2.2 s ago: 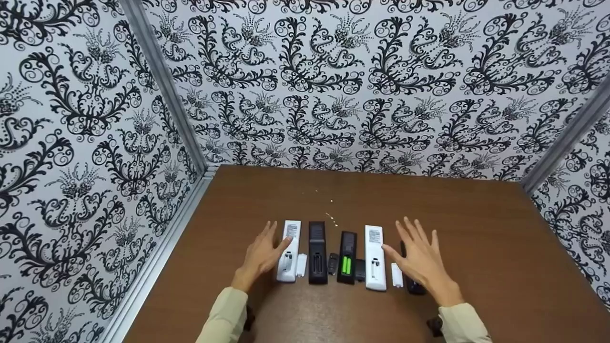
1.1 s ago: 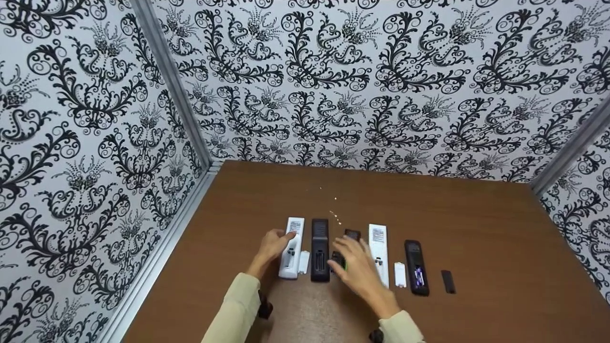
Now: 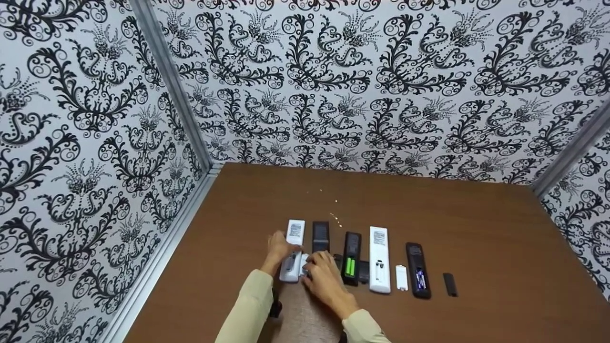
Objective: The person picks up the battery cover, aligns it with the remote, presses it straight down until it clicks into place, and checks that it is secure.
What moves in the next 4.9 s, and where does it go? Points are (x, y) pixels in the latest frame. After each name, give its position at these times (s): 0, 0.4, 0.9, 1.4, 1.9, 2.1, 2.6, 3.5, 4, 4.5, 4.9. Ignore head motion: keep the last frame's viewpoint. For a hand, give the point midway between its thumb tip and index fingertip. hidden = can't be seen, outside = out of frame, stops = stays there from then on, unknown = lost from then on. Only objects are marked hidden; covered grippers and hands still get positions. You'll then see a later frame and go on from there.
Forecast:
white battery cover: (305, 263) (305, 262) (304, 260) (304, 258) (298, 253) (296, 258) (293, 260) stops
right hand: (305, 276) (306, 277) (305, 272) (304, 264) (299, 252) (296, 251) (294, 251) (293, 253) (299, 248) stops

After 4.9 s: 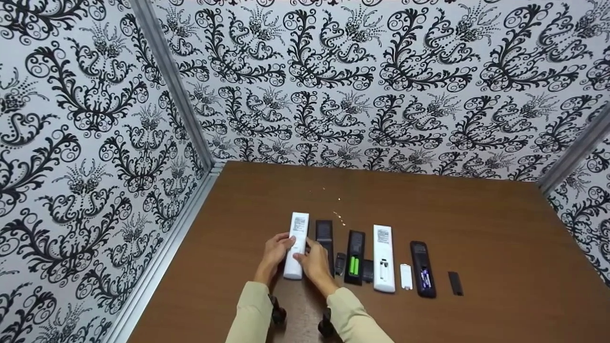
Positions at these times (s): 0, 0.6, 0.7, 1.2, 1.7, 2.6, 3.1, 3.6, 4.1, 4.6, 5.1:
black battery cover: (340, 264) (340, 264) (340, 264) (340, 264) (340, 264) (339, 263) (339, 262) (340, 264) (339, 263) (337, 255) (335, 252)
left hand: (294, 239) (295, 238) (296, 239) (296, 242) (297, 238) (325, 243) (331, 249) (328, 247) (326, 242) (323, 239) (322, 236)
right hand: (302, 248) (302, 248) (301, 248) (301, 250) (303, 254) (337, 262) (339, 270) (342, 278) (342, 277) (335, 268) (336, 267)

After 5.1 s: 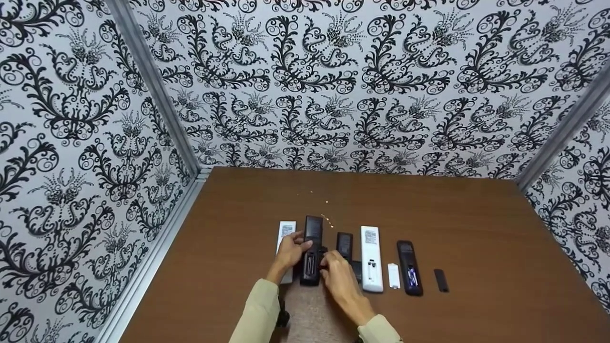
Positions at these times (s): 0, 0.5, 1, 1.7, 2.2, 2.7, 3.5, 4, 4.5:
black battery cover: (323, 254) (323, 255) (321, 255) (312, 262) (311, 263) stops
right hand: (325, 269) (324, 260) (323, 255) (314, 255) stops

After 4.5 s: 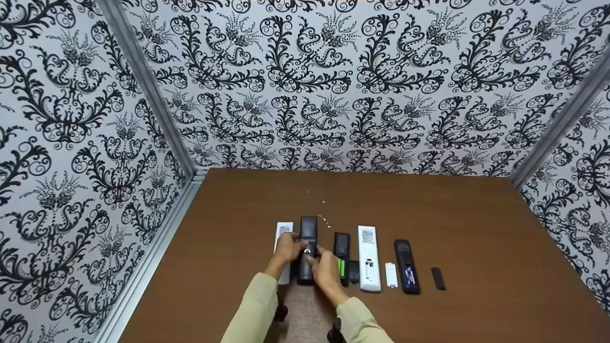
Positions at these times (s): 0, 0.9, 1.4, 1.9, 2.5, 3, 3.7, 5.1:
left hand: (306, 242) (310, 249) (319, 237) (335, 240) (346, 249) (343, 251) (337, 247) (335, 244)
right hand: (312, 254) (315, 255) (322, 264) (347, 266) (356, 280) (358, 284) (347, 280) (343, 260)

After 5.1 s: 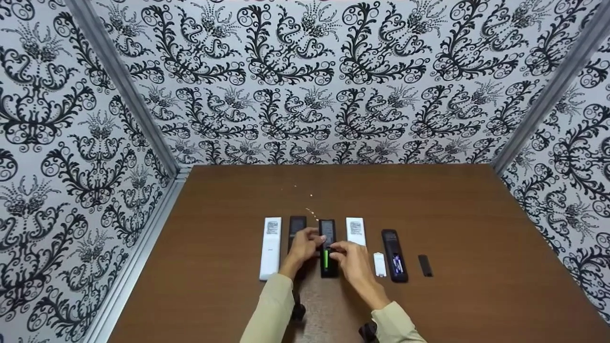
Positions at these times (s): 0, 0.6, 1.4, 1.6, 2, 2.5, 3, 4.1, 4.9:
white remote control: (356, 237) (356, 237) (356, 237) (356, 237) (356, 237) (356, 237) (356, 237) (356, 237) (361, 249)
left hand: (324, 237) (324, 237) (324, 236) (324, 236) (324, 236) (324, 236) (324, 239) (347, 241) (361, 246)
right hand: (332, 253) (329, 251) (329, 251) (333, 247) (333, 248) (333, 249) (330, 252) (359, 263) (379, 274)

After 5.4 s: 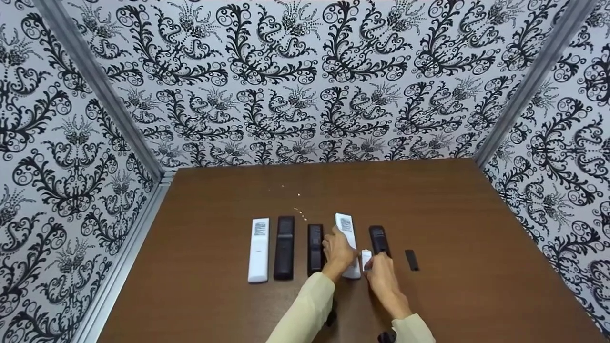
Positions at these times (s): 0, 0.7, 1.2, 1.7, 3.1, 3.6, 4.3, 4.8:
white battery cover: (366, 259) (363, 258) (359, 254) (361, 255) (347, 255) stops
right hand: (370, 273) (361, 268) (359, 265) (362, 250) (347, 249) stops

